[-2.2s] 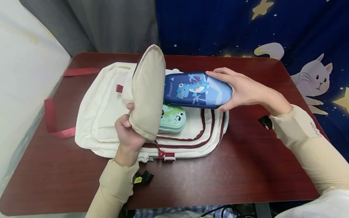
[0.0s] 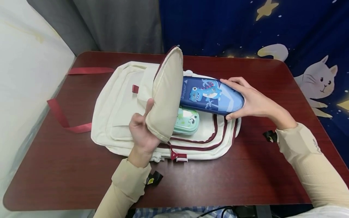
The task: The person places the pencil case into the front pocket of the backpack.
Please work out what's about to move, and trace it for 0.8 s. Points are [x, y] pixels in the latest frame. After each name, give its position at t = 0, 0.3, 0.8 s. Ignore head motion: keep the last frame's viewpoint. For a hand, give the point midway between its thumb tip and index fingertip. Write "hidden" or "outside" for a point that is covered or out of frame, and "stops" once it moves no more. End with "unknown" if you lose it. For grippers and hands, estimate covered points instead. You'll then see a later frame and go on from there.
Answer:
left hand: [144, 109] [142, 106] [153, 106]
right hand: [221, 100] [222, 99] [230, 98]

